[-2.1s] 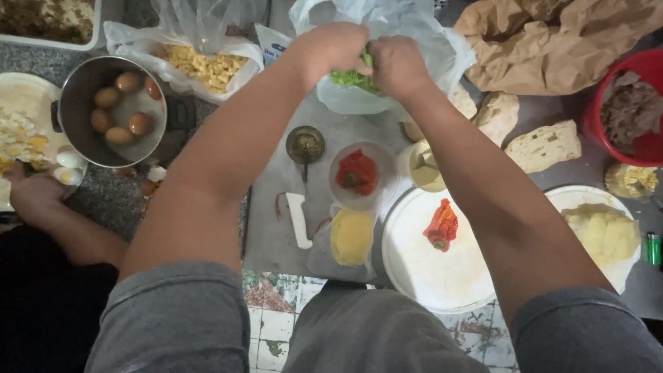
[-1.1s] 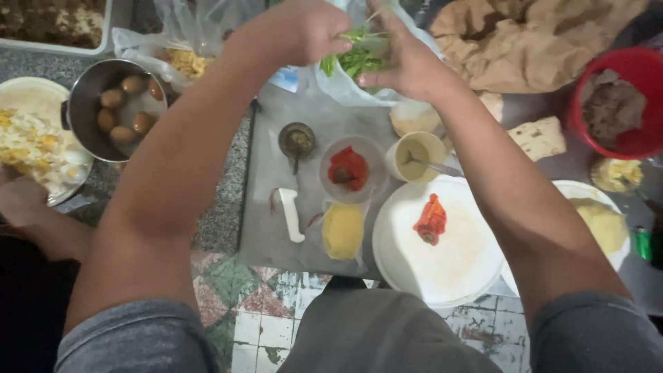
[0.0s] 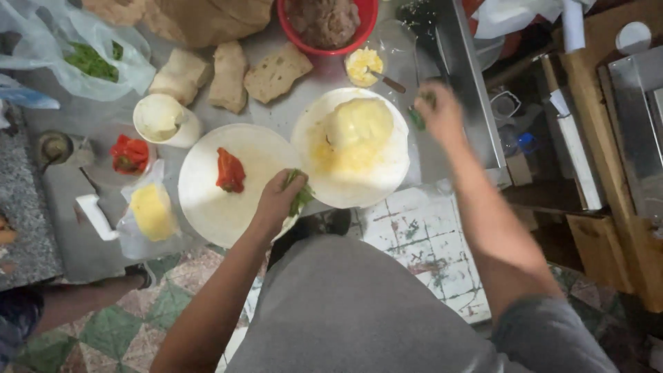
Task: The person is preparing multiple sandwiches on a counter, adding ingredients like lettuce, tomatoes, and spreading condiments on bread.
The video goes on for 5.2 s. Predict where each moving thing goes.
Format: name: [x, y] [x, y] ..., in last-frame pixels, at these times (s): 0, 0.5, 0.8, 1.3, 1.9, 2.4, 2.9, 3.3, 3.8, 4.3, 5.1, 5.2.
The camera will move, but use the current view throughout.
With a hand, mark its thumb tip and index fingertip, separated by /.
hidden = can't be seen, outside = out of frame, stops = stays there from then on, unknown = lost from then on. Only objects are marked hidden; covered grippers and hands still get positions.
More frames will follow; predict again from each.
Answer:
bunch of green leaves: [298, 193] [316, 167] [351, 160] [366, 124] [362, 118] [363, 121] [367, 112] [369, 116] [366, 117] [359, 116] [370, 118] [371, 117]
left hand: [303, 178]/[305, 177] [319, 159]/[320, 153] [361, 151]/[354, 150] [365, 124]/[357, 116] [358, 129]/[336, 109] [359, 131]/[356, 117] [374, 132]/[372, 111] [350, 138]/[343, 118] [346, 134]/[344, 111] [344, 131]/[342, 110] [352, 135]/[354, 111] [354, 137]/[353, 112]
right hand: [418, 97]/[424, 87] [424, 128]/[423, 119] [359, 168]/[359, 145] [376, 120]/[374, 111] [379, 108]/[377, 107] [368, 123]/[366, 110] [379, 120]/[378, 109] [391, 114]/[391, 104] [384, 121]/[373, 113] [365, 127]/[352, 118] [390, 121]/[384, 106] [394, 120]/[389, 108]

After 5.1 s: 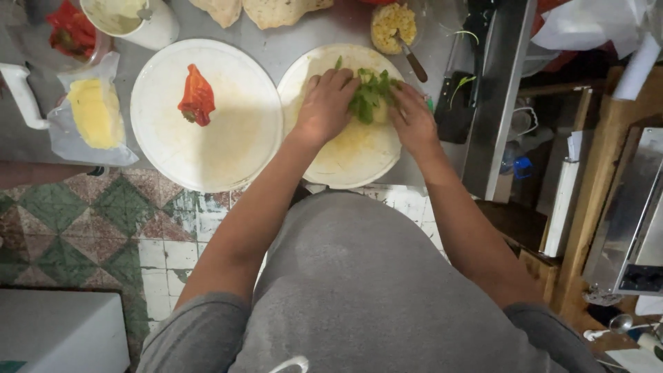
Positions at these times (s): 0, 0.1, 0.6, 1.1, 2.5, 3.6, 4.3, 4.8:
left hand: [344, 107]/[356, 81] [346, 111]/[354, 82] [344, 99]/[347, 77] [350, 106]/[345, 81] [311, 66]/[319, 64] [319, 99]/[324, 83] [344, 107]/[351, 81] [359, 110]/[358, 108]
right hand: [392, 107]/[392, 87] [396, 109]/[396, 92] [395, 106]/[394, 90] [404, 113]/[398, 103] [411, 116]/[406, 105] [397, 112]/[392, 91] [377, 118]/[371, 95] [381, 121]/[371, 107]

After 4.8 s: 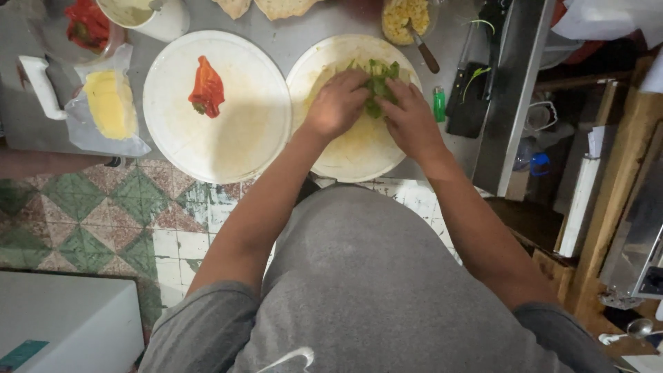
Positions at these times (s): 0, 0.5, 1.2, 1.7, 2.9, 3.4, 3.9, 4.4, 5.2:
bunch of green leaves: [377, 85] [382, 87] [381, 85] [370, 86] [374, 85] [370, 107] [373, 131] [369, 133] [372, 142]
left hand: [366, 102]/[365, 100] [359, 94]/[368, 83] [362, 100]/[367, 95] [328, 120]/[337, 120] [360, 110]/[362, 101] [362, 91]/[369, 73] [360, 137]/[364, 128] [354, 138]/[361, 125] [350, 95]/[366, 97]
right hand: [389, 113]/[378, 99] [394, 135]/[391, 121] [414, 109]/[418, 93] [430, 94]/[430, 83] [386, 110]/[384, 104] [373, 94]/[378, 62] [396, 121]/[389, 109] [386, 120]/[380, 106] [400, 100]/[398, 106]

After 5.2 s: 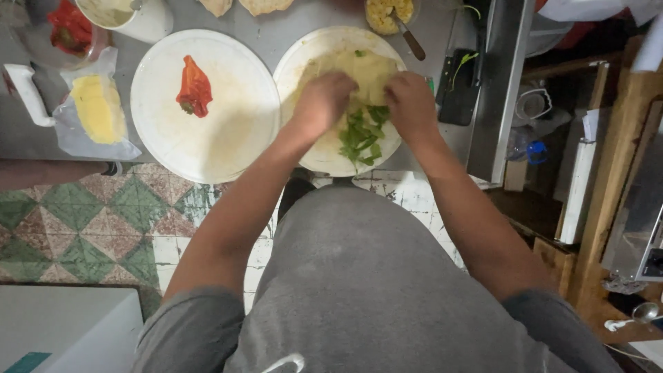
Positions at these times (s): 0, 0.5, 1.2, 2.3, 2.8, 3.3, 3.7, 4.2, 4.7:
white-handled kitchen knife: [18, 70] [18, 70] [18, 70] outside outside [183, 102] [176, 141] [182, 143] [182, 146]
left hand: [339, 88]/[356, 90] [349, 56]/[359, 59] [278, 132]/[282, 133] [37, 102]/outside [46, 166]/[35, 154] [156, 150]/[170, 135] [208, 120]/[198, 106] [192, 118]/[186, 118] [198, 118]/[192, 112]
right hand: [390, 92]/[389, 97] [405, 110]/[399, 109] [381, 140]/[374, 130] [225, 147]/[220, 131] [160, 158]/[145, 135] [167, 126]/[175, 110] [176, 185]/[195, 146] [195, 180]/[199, 144] [194, 184]/[200, 150]

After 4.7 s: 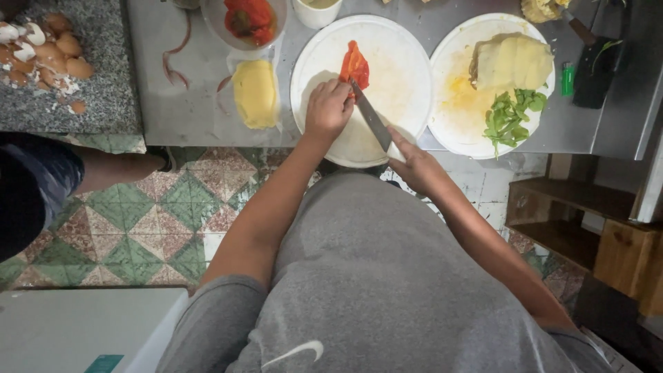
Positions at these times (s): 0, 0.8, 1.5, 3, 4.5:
white-handled kitchen knife: [376, 123] [378, 134] [391, 135] [379, 126] [388, 128]
roasted red pepper: [354, 68] [355, 73] [355, 75] [349, 76] [345, 78]
left hand: [351, 100]/[348, 94] [348, 100]/[349, 106] [348, 102]/[351, 104] [348, 113]/[346, 109] [335, 113]/[331, 113]
right hand: [389, 161]/[389, 127] [398, 168]/[392, 138] [409, 161]/[400, 135] [396, 157]/[391, 130] [402, 146]/[391, 122]

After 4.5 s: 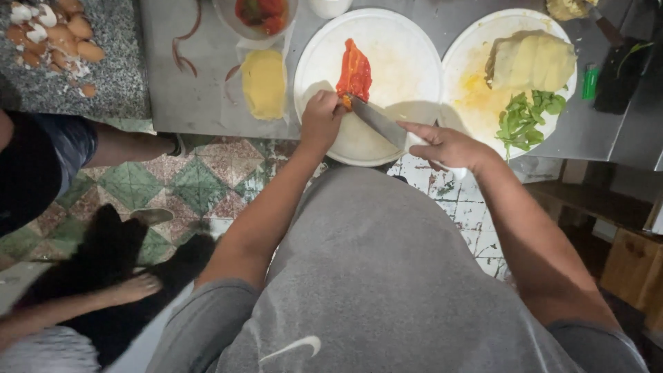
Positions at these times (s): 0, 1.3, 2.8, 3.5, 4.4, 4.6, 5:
white-handled kitchen knife: [392, 131] [363, 125] [409, 132] [424, 129] [377, 83] [376, 80] [392, 144]
roasted red pepper: [354, 73] [352, 75] [358, 86] [404, 50] [375, 72] stops
left hand: [343, 108]/[338, 108] [328, 112]/[329, 107] [345, 62]/[356, 66] [388, 57]/[408, 51] [363, 92]/[366, 52] stops
right hand: [408, 146]/[399, 121] [391, 155]/[376, 124] [421, 173]/[423, 137] [430, 172]/[438, 136] [386, 136]/[385, 93] [384, 128]/[383, 91] [412, 190]/[394, 144]

